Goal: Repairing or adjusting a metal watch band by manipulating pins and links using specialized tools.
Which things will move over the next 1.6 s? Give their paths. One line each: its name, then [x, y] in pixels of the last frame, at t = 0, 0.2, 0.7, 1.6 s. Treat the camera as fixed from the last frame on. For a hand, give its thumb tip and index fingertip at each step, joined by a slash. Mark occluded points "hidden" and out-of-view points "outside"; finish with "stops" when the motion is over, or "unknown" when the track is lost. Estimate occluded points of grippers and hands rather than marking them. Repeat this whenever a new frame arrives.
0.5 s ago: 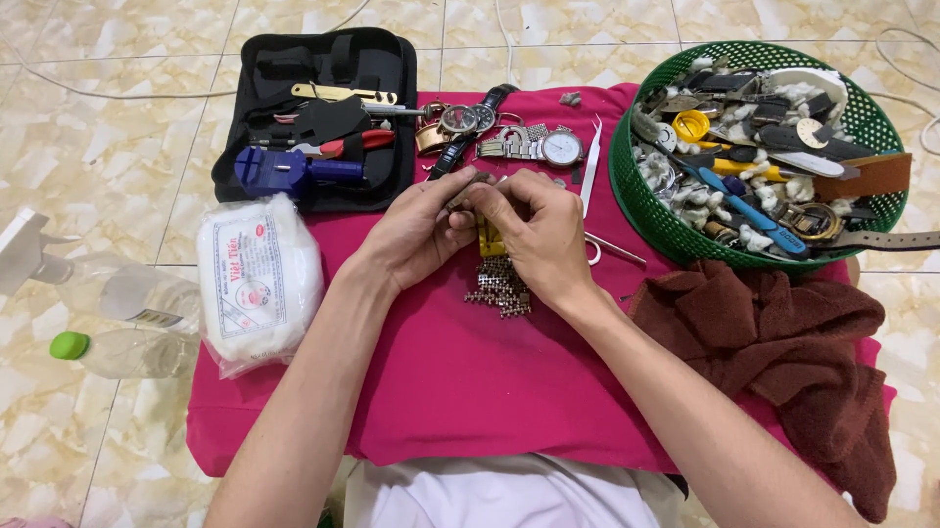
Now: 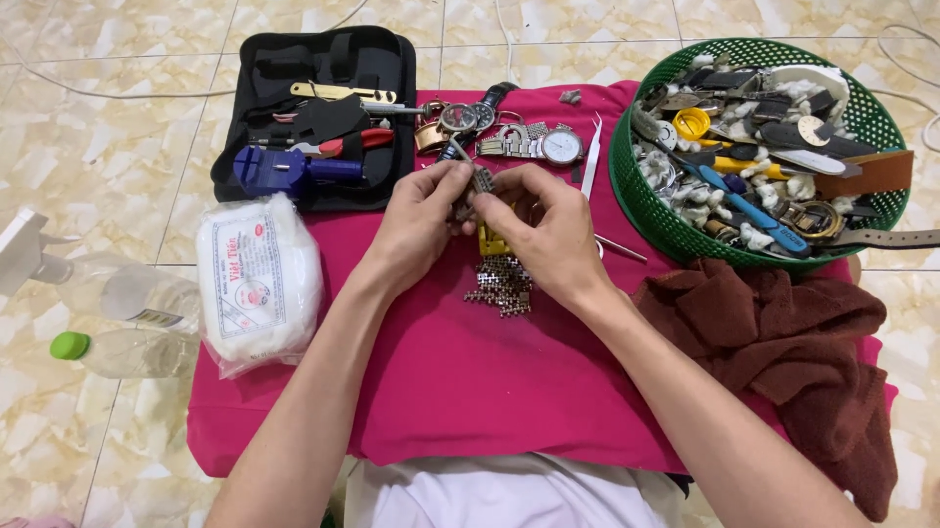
silver metal watch band section: [479, 177] [477, 171] [483, 169] [502, 177]
left hand: [468, 164]/[484, 176] [460, 161]/[481, 169] [471, 167]/[490, 169] [493, 201]/[481, 177]
right hand: [477, 205]/[487, 196] [489, 203]/[489, 193] [494, 199]/[495, 181] [529, 162]/[526, 155]

